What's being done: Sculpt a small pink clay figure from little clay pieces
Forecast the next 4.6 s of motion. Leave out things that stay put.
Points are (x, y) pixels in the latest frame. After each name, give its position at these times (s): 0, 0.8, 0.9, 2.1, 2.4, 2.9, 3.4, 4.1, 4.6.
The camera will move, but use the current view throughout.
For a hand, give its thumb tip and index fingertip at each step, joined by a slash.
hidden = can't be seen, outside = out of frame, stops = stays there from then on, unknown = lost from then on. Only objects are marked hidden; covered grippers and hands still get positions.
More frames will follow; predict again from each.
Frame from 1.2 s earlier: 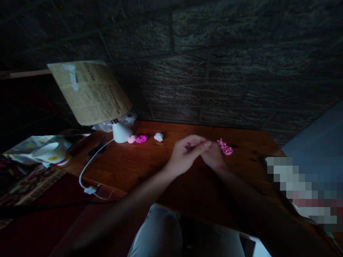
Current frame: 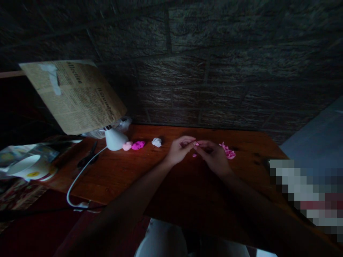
small pink clay piece: (196, 143) (197, 144) (197, 146) (233, 137) (228, 141) (227, 142) (232, 146) (229, 145) hidden
left hand: (198, 144)/(196, 141) (198, 144)/(196, 140) (197, 143)/(195, 140) (194, 139)/(191, 136) stops
right hand: (195, 146)/(196, 144) (196, 144)/(193, 148) (195, 145)/(192, 148) (230, 138)/(229, 138) (227, 146)/(225, 143) (228, 145)/(226, 143) (231, 143)/(230, 141) (230, 147)/(227, 145) (228, 147)/(226, 145)

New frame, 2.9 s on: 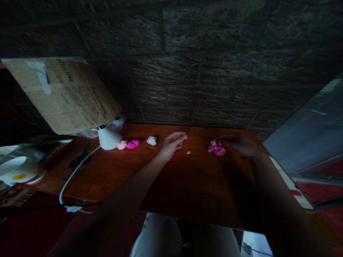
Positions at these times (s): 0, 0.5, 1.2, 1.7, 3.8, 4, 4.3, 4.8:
right hand: (218, 142)/(217, 140) (221, 140)/(220, 138) (220, 144)/(218, 142) (218, 144)/(216, 142) (211, 150)/(210, 141) (211, 150)/(210, 143) (211, 151)/(209, 144) (213, 148)/(210, 140)

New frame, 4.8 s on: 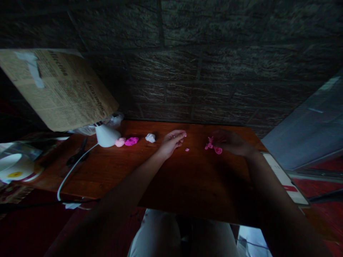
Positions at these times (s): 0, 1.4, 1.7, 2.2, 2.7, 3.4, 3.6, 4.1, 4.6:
right hand: (212, 145)/(210, 137) (223, 146)/(220, 144) (222, 146)/(219, 145) (224, 145)/(218, 143) (224, 147)/(219, 143) (226, 136)/(223, 134) (226, 138)/(225, 138) (210, 151)/(205, 149) (212, 150)/(205, 150)

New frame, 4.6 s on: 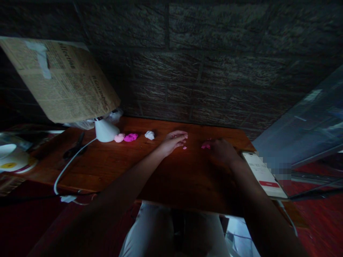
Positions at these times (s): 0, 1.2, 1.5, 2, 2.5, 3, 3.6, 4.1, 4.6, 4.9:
right hand: (208, 149)/(201, 148) (215, 143)/(214, 143) (215, 144)/(213, 143) (213, 148)/(210, 146) (216, 141)/(215, 140) (219, 152)/(214, 139) (214, 155)/(210, 145) (216, 155)/(212, 149) (216, 147)/(216, 146) (215, 145)/(215, 145)

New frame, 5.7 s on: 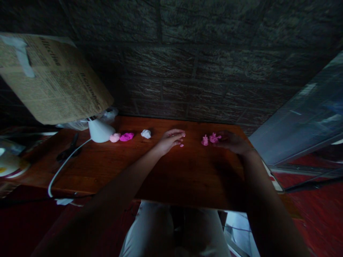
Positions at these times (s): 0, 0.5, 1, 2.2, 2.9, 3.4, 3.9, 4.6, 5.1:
pink clay figure: (214, 138) (214, 139) (213, 139) (215, 138) (214, 138) (213, 136) (213, 136) (214, 137) (220, 131)
right hand: (213, 145)/(212, 137) (217, 135)/(216, 124) (206, 141)/(202, 135) (212, 143)/(213, 133) (214, 144)/(213, 133) (224, 135)/(221, 137) (215, 134)/(215, 139) (213, 138)/(213, 138) (220, 132)/(222, 131)

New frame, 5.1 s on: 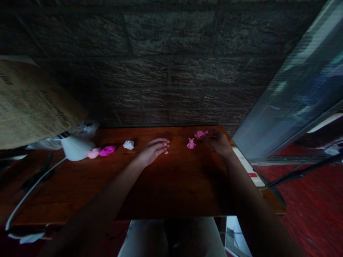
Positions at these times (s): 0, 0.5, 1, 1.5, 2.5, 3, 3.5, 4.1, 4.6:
pink clay figure: (201, 134) (181, 147) (175, 146) (175, 146) (176, 147) (179, 150) (183, 157) stops
left hand: (167, 144)/(167, 140) (176, 151)/(177, 145) (177, 150)/(177, 147) (176, 150)/(177, 146) (178, 150)/(177, 149) (180, 155)/(181, 152) (182, 163)/(184, 156) stops
right hand: (199, 135)/(203, 134) (180, 151)/(180, 139) (179, 153)/(177, 142) (180, 150)/(178, 147) unknown

